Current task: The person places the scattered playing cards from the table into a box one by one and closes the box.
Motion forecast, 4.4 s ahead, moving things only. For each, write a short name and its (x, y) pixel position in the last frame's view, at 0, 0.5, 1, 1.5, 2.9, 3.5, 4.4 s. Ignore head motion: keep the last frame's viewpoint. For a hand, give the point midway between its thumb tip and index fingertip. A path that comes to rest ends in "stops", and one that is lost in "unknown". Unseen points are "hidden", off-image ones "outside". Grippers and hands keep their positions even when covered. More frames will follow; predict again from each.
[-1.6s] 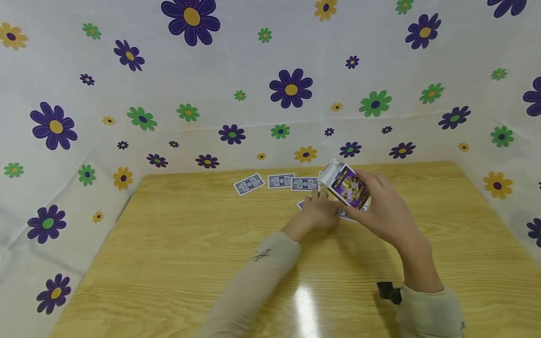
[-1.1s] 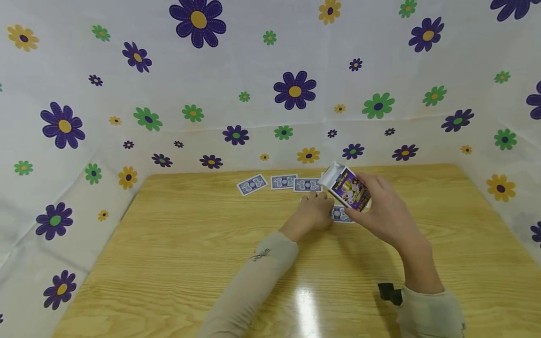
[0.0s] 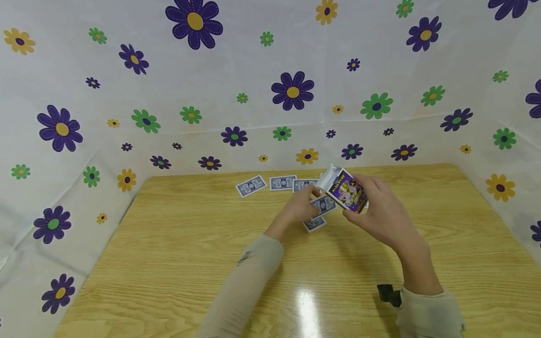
purple playing card box: (347, 192) (343, 195) (338, 197) (333, 200) (324, 207) stops
blue-backed playing card: (322, 206) (298, 200) (284, 199) (275, 185) (280, 191) (285, 192) (287, 192)
left hand: (308, 201) (283, 189) (266, 189) (256, 185) (260, 190) (266, 191) (266, 186)
right hand: (336, 193) (332, 195) (327, 197) (324, 201) (314, 208) stops

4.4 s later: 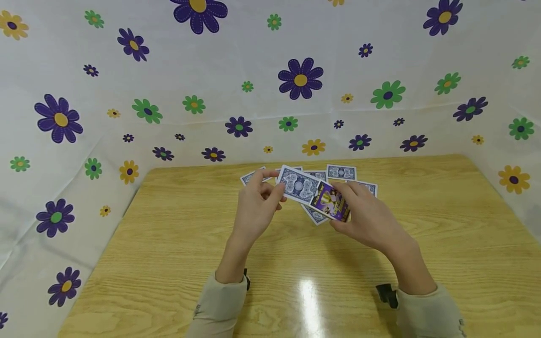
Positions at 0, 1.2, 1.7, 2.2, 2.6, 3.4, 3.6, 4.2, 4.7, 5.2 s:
left hand: (273, 178) (276, 181) (280, 183) (280, 185) (281, 185) (279, 186) (279, 186) (280, 189) (288, 192) (300, 196)

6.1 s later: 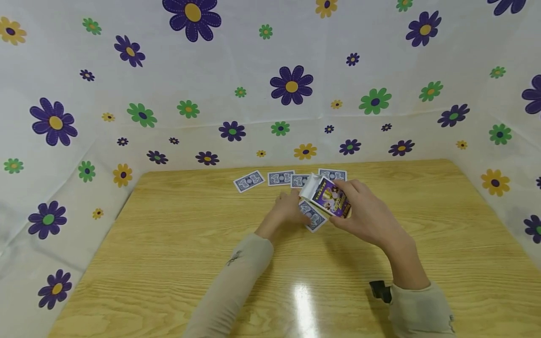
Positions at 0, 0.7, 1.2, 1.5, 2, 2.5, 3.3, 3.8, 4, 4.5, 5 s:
purple playing card box: (331, 199) (331, 199) (332, 199) (331, 199) (331, 199) (330, 201) (331, 200) (327, 202) (325, 204) (323, 207) (320, 208)
blue-backed playing card: (311, 216) (311, 219) (311, 219) (309, 219) (301, 214) (290, 201) (280, 191) (276, 192) (277, 195) (282, 190) (281, 188)
left hand: (294, 206) (293, 210) (298, 210) (295, 210) (283, 204) (269, 195) (259, 186) stops
right hand: (321, 199) (320, 200) (321, 199) (321, 199) (320, 199) (319, 201) (321, 200) (317, 202) (315, 203) (312, 205) (310, 206)

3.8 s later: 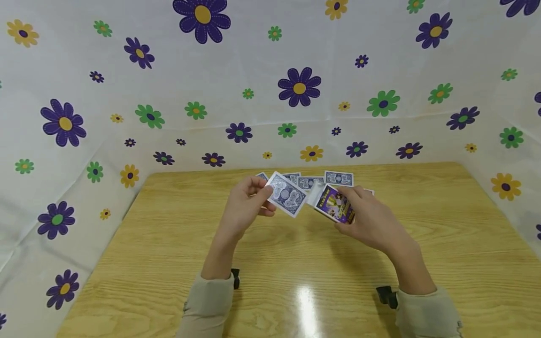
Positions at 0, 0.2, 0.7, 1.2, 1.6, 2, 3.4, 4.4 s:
blue-backed playing card: (286, 194) (287, 197) (292, 193) (291, 191) (294, 191) (296, 192) (310, 200) hidden
left hand: (263, 188) (264, 188) (267, 190) (265, 188) (269, 187) (271, 186) (283, 192) (284, 195)

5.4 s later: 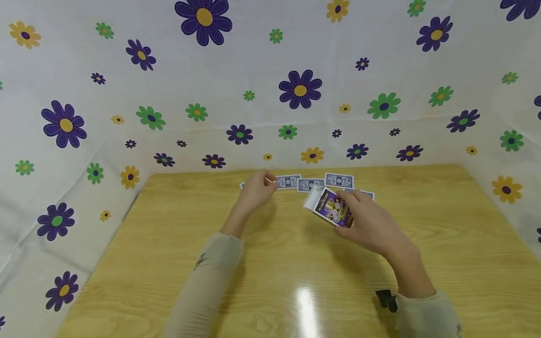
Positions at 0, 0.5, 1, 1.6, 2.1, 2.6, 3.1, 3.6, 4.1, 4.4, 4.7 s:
purple playing card box: (334, 208) (341, 205) (342, 203) (341, 206) (340, 206) (337, 206) (333, 209) (329, 211) (323, 216) stops
blue-backed playing card: (287, 182) (287, 182) (287, 182) (287, 183) (284, 181) (277, 183) (274, 180) (282, 191) (280, 201) stops
left hand: (268, 182) (272, 178) (273, 181) (272, 183) (270, 183) (264, 179) (254, 179) (260, 187) (260, 192) stops
right hand: (323, 208) (328, 204) (331, 202) (329, 205) (328, 205) (324, 205) (322, 207) (318, 210) (312, 215) stops

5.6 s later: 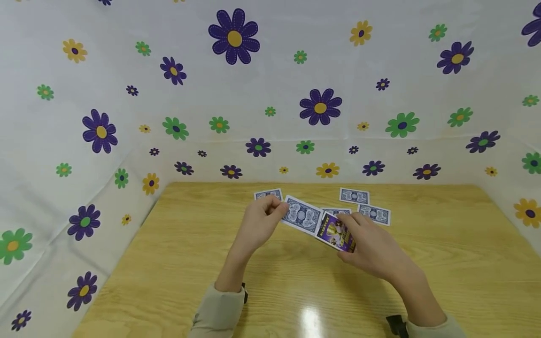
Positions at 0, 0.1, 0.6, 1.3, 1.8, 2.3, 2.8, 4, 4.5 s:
blue-backed playing card: (301, 215) (302, 216) (304, 217) (307, 218) (308, 218) (324, 227) hidden hidden hidden
left hand: (278, 207) (277, 208) (280, 208) (283, 206) (285, 206) (285, 207) (285, 208) (282, 209) (258, 198)

